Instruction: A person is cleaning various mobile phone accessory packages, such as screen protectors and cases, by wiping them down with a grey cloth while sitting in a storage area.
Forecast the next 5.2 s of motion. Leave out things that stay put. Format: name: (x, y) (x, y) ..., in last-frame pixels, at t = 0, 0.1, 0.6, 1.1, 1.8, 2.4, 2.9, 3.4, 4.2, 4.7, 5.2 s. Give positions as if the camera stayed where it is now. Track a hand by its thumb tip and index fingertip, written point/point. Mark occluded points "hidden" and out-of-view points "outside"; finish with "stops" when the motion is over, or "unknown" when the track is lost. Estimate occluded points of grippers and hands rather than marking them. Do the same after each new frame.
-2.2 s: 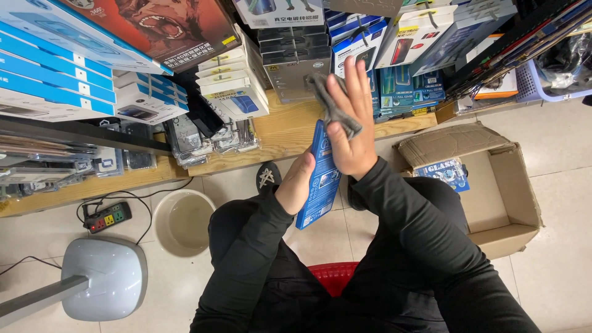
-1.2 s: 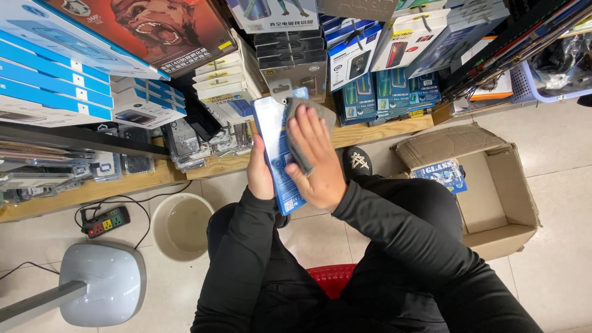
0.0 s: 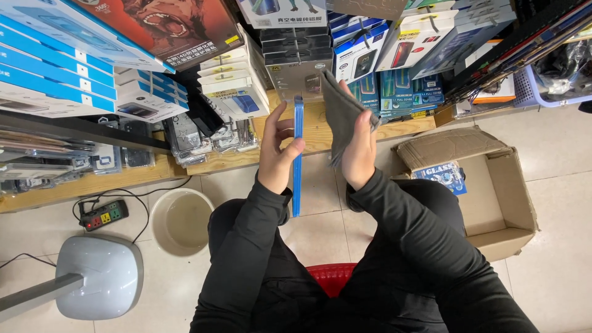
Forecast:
blue screen protector package: (298, 159) (299, 159) (311, 164) (279, 162) (267, 148) (313, 166) (246, 131) (310, 163) (284, 147) (318, 177) (314, 162)
grey cloth: (343, 116) (329, 127) (317, 121) (289, 158) (273, 167) (339, 99) (304, 175) (339, 112) (287, 159) (337, 96) (336, 94)
left hand: (303, 140)/(283, 105) (304, 137)/(282, 106) (315, 141)/(286, 109) (272, 126)/(256, 106) (225, 113)/(273, 99) (296, 151)/(303, 138) (218, 111)/(230, 109) (295, 145)/(297, 121) (245, 121)/(283, 110) (314, 148)/(331, 131) (306, 135)/(307, 133)
right hand: (363, 97)/(349, 78) (356, 136)/(319, 96) (324, 135)/(306, 100) (288, 174)/(273, 142) (267, 215)/(249, 176) (342, 105)/(333, 69) (312, 195)/(296, 149) (349, 118)/(332, 86) (269, 201)/(258, 160) (349, 99)/(330, 74) (366, 83)/(348, 91)

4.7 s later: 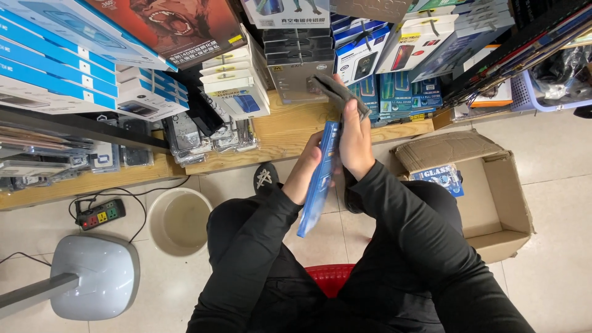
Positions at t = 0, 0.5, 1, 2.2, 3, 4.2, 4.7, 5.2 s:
blue screen protector package: (319, 178) (316, 162) (312, 164) (318, 139) (463, 205) (431, 179) (441, 173) (441, 173)
grey cloth: (340, 97) (338, 95) (325, 112) (349, 211) (430, 228) hidden (430, 114) (279, 158)
left hand: (316, 148)/(333, 132) (309, 135)/(309, 133) (289, 136)/(311, 118) (284, 123)/(301, 110) (346, 197)/(342, 178) unknown
right hand: (353, 99)/(334, 75) (368, 85)/(350, 92) (298, 154)/(294, 105) (349, 169)/(341, 175) (457, 214)/(449, 216) (415, 184)/(412, 188) (457, 115)/(430, 122) (298, 134)/(319, 151)

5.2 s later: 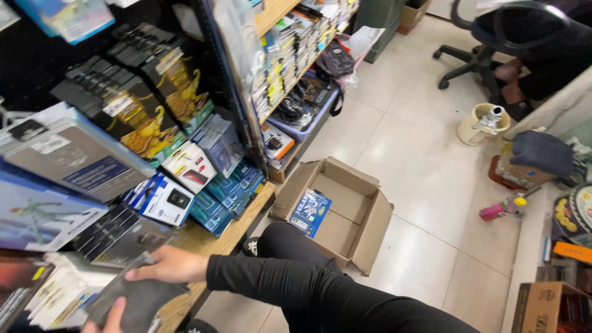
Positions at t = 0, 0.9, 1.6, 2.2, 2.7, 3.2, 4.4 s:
grey cloth: (139, 298) (181, 232) (195, 204) (122, 225) (126, 226) stops
white box with blue phone picture: (104, 290) (104, 290) (104, 290) (104, 290) (107, 289) (104, 293) (116, 311)
stack of white boxes: (60, 291) (60, 291) (60, 291) (60, 291) (85, 275) (87, 278) (79, 295)
right hand: (128, 273)/(159, 269) (160, 211)/(172, 219) (191, 181)/(193, 183) (118, 204)/(134, 210) (125, 213)/(125, 191) (97, 298)/(90, 273) (100, 311)/(92, 276)

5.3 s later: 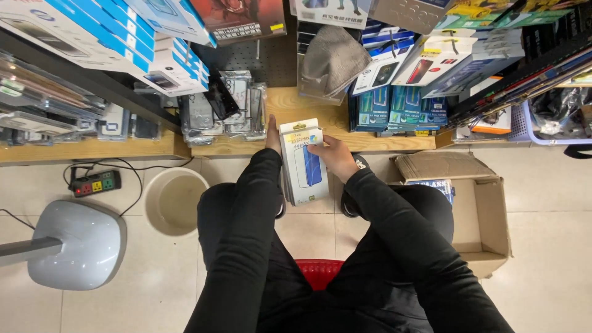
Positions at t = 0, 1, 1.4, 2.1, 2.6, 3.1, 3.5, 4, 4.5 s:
grey cloth: (333, 61) (333, 61) (333, 61) (333, 61) (333, 61) (333, 61) (333, 60) (342, 97) (335, 106)
white box with blue phone picture: (306, 164) (298, 130) stops
stack of white boxes: (290, 166) (293, 123) stops
left hand: (271, 111)/(280, 116) (294, 120)/(284, 125) (293, 123)/(279, 124) (322, 169)/(315, 155) (311, 170)/(299, 161) (328, 144)/(312, 121) (294, 98)/(289, 120) (290, 103)/(293, 109) (313, 104)/(310, 88)
right hand: (305, 147)/(315, 138) (311, 112)/(305, 127) (313, 122)/(310, 133) (321, 150)/(319, 141) (321, 169)/(325, 171) (305, 150)/(310, 122) (339, 76)/(342, 77) (339, 96)/(350, 111) (341, 123)/(345, 121)

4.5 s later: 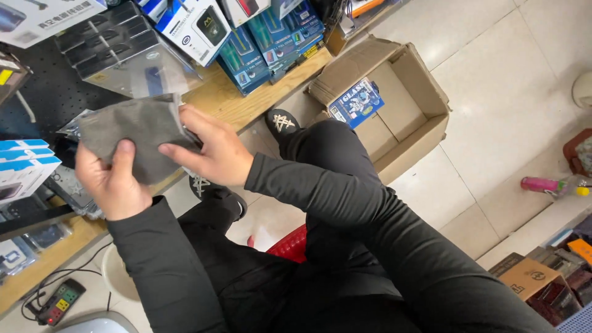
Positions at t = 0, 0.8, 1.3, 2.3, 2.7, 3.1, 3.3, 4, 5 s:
grey cloth: (141, 137) (154, 140) (165, 152) (211, 91) (216, 109) (204, 109) (200, 109) (173, 110) (140, 179)
white box with blue phone picture: (177, 149) (177, 149) (177, 149) (187, 155) (155, 127) (178, 89) (175, 122) (155, 153) (142, 158)
left hand: (127, 143)/(112, 124) (121, 131)/(127, 130) (136, 135)/(147, 134) (228, 158)/(176, 163) (199, 146)/(112, 180) (185, 156)/(114, 144) (161, 164)/(151, 138) (124, 172)/(145, 130) (89, 176)/(140, 136)
right hand: (164, 149)/(174, 138) (161, 102)/(163, 110) (166, 112)/(157, 121) (212, 69)/(227, 74) (177, 99)/(187, 95) (202, 88)/(201, 92) (194, 89)/(194, 106) (198, 146)/(174, 93) (163, 228)/(118, 186)

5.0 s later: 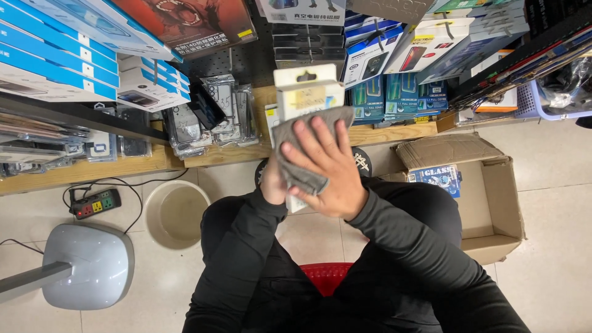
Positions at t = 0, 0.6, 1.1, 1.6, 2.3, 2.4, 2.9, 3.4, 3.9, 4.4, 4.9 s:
grey cloth: (307, 150) (371, 110) (293, 165) (328, 147) (307, 152) (290, 166) (311, 173) (332, 132) (291, 179) (313, 157) (342, 126)
white box with blue phone picture: (308, 134) (317, 142) (287, 122) (250, 116) (300, 129) (282, 122) (243, 118) (313, 158) (271, 134) (296, 142) (322, 149)
left hand: (266, 127)/(310, 117) (290, 139)/(308, 125) (256, 137)/(284, 116) (224, 116)/(237, 87) (276, 141)/(298, 120) (266, 135)/(289, 114) (230, 122)/(237, 91) (320, 147)/(300, 109) (264, 118)/(259, 95) (289, 123)/(280, 104) (334, 178)/(317, 119)
right hand: (286, 195)/(279, 145) (370, 144)/(357, 86) (276, 216)/(262, 168) (354, 145)/(335, 132) (293, 199)/(284, 150) (282, 215)/(265, 170) (330, 177)/(292, 157) (332, 173)/(315, 115) (299, 216)/(274, 179) (318, 187)/(294, 150) (343, 153)/(326, 108)

